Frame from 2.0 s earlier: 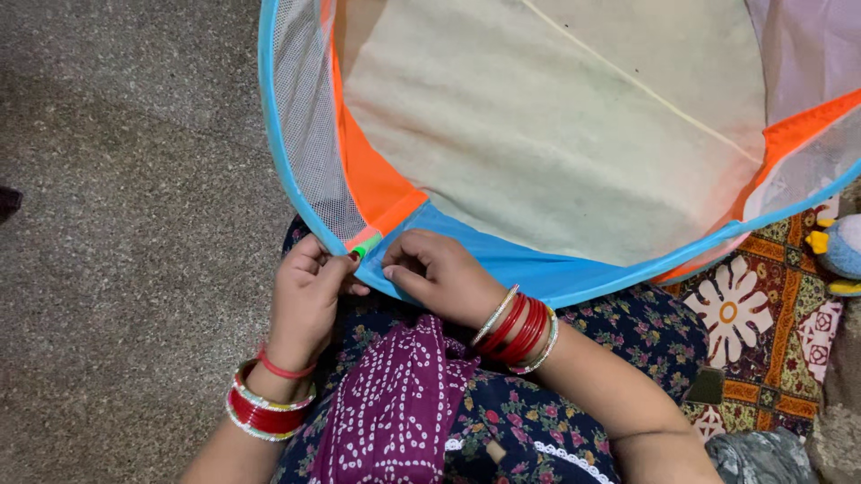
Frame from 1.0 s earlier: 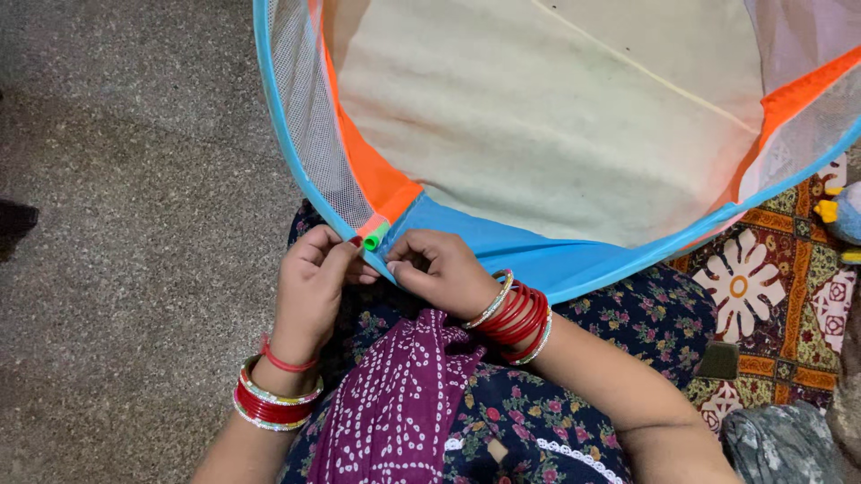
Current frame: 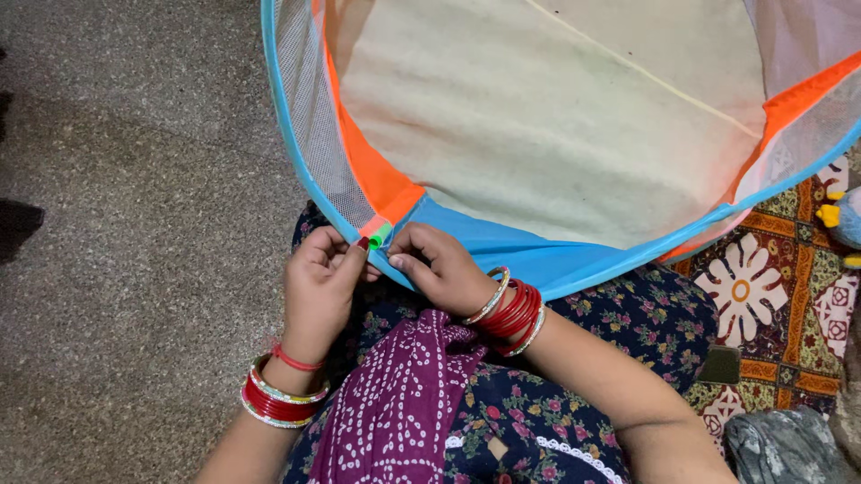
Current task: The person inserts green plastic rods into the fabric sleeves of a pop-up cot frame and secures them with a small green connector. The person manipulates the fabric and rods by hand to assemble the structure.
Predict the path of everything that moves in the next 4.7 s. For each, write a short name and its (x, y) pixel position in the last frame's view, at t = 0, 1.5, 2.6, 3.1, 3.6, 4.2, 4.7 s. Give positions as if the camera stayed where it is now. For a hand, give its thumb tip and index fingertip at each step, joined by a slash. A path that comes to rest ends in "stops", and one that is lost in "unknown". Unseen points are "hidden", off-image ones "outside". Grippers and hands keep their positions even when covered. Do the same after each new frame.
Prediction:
blue and orange pop-up cot: (562, 108) (552, 109) (594, 90) (619, 92) (591, 83) (564, 100) (567, 104)
sewing needle with thread: (386, 254) (375, 235) hidden hidden hidden (385, 240) (382, 246)
left hand: (360, 244)/(363, 240) (365, 243)/(369, 231) (373, 240)/(380, 232) (387, 244)/(378, 215) (377, 248)/(377, 242) (376, 263)/(356, 262) (378, 268)/(352, 266)
right hand: (396, 262)/(397, 257) (385, 245)/(379, 230) unknown

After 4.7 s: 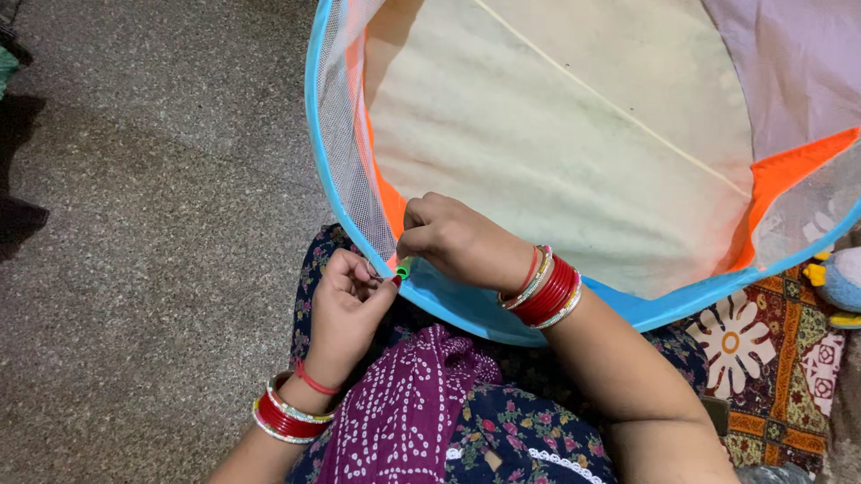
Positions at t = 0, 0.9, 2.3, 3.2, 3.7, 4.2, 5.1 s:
blue and orange pop-up cot: (585, 141) (592, 147) (602, 136) (592, 120) (598, 123) (579, 135) (569, 149)
sewing needle with thread: (402, 258) (409, 263) hidden (793, 301) outside (672, 281) (406, 291)
left hand: (393, 281)/(369, 277) (396, 289)/(373, 281) (394, 278)/(367, 267) (377, 252)/(370, 228) (384, 252)/(374, 228) (378, 276)/(365, 252) (391, 300)/(375, 273)
right hand: (413, 258)/(403, 254) (411, 265)/(405, 266) (412, 279)/(406, 267) outside outside outside (440, 284)/(436, 284)

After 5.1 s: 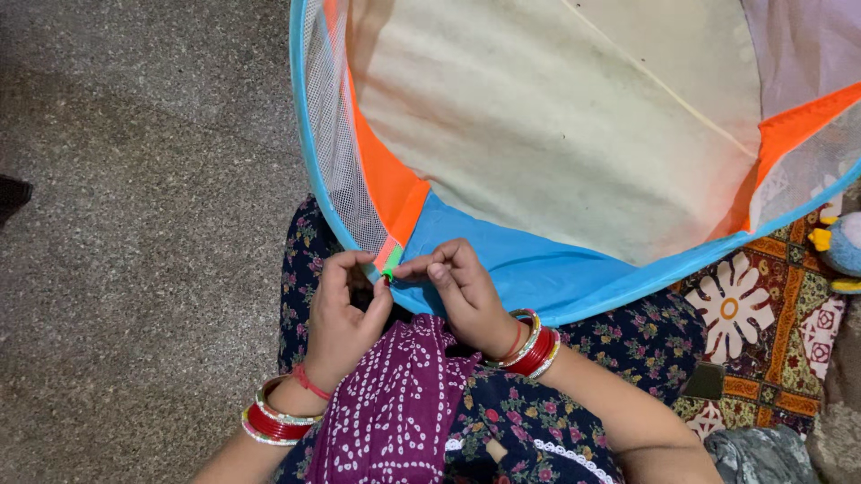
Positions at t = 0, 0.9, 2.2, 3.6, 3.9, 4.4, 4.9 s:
sewing needle with thread: (401, 274) (398, 279) (407, 265) (405, 240) (396, 240) (391, 247) (421, 251)
left hand: (386, 284)/(368, 257) (385, 281)/(392, 253) (385, 251)/(395, 242) (379, 242)/(382, 222) (365, 252)/(380, 220) (371, 259)/(374, 244) (380, 285)/(388, 276)
right hand: (436, 266)/(432, 266) (431, 275)/(429, 271) (415, 300)/(416, 291) (421, 245)/(419, 239) (417, 250)/(411, 239) (412, 248)/(410, 243) (436, 257)/(430, 246)

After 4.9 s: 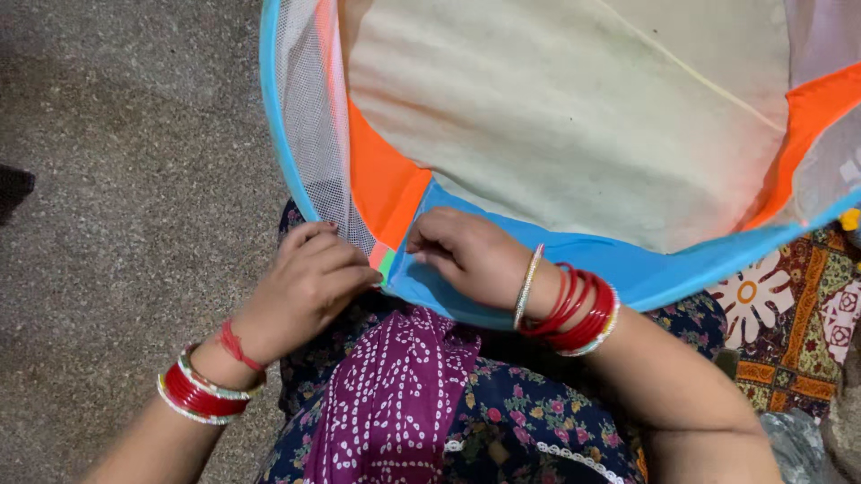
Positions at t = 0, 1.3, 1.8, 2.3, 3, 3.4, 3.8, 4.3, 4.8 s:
blue and orange pop-up cot: (572, 118) (570, 114) (586, 98) (601, 66) (599, 66) (592, 58) (597, 53) (600, 53) (604, 58)
sewing needle with thread: (408, 253) (388, 242) (387, 248) (403, 205) (684, 345) (549, 286) (450, 243) (463, 217) (463, 214)
left hand: (364, 290)/(372, 280) (380, 261)/(384, 249) (389, 236)/(393, 225) (402, 205)/(404, 198) (403, 187)/(401, 185) (416, 191)/(413, 189) (427, 179)/(420, 180) (439, 180)/(431, 183) (449, 194)/(442, 195)
right hand: (423, 259)/(417, 247) (405, 241)/(393, 239) (411, 217)/(399, 196) (400, 248)/(395, 232) (773, 333)/(778, 331) outside (486, 258)/(467, 235) (470, 223)/(474, 219) (467, 225)/(471, 220)

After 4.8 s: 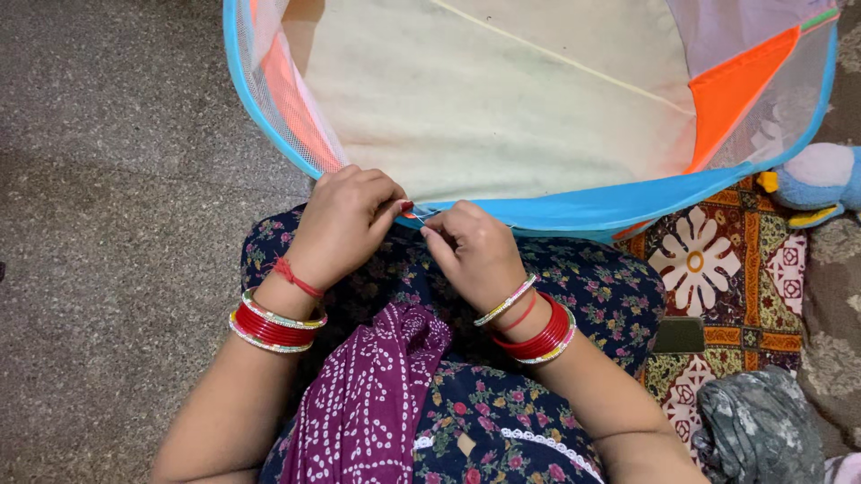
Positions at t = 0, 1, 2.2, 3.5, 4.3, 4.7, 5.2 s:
blue and orange pop-up cot: (518, 65) (523, 68) (545, 75) (534, 76) (533, 82) (530, 94) (525, 103)
sewing needle with thread: (421, 222) (426, 220) (419, 246) (423, 238) (456, 129) (622, 41) (500, 121)
left hand: (404, 205)/(399, 207) (407, 210)/(404, 210) (412, 234)/(410, 225) (404, 235)/(402, 227) (409, 243)/(408, 234) (406, 265)/(406, 254) (402, 280)/(403, 262)
right hand: (426, 231)/(430, 227) (433, 227)/(438, 226) (414, 259)/(422, 259) (416, 256)/(428, 237) (459, 133)/(456, 143) (629, 34)/(617, 41) (516, 100)/(516, 99)

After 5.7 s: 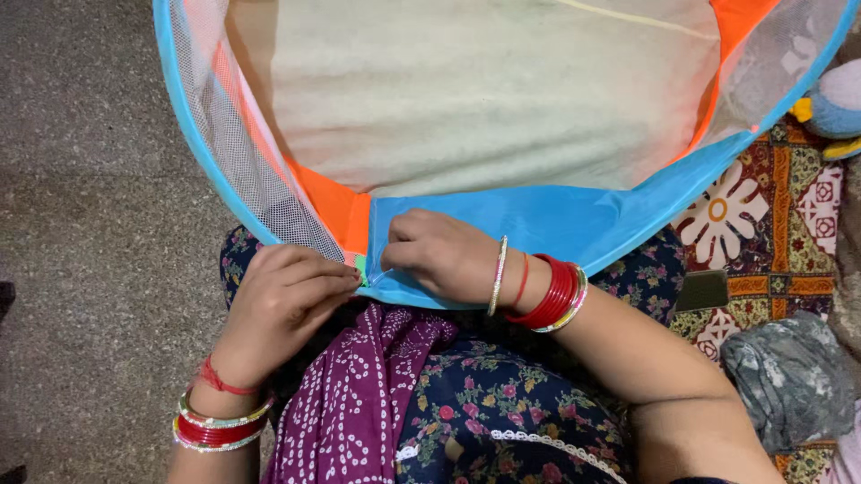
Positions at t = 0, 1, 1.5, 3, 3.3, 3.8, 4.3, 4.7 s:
sewing needle with thread: (378, 273) (374, 265) (384, 272) (360, 266) (370, 243) (373, 252) (377, 260) (380, 266)
right hand: (402, 270)/(386, 267) (399, 263)/(386, 262) (399, 277)/(391, 273) (373, 272)/(357, 265) (364, 239)/(365, 235) unknown

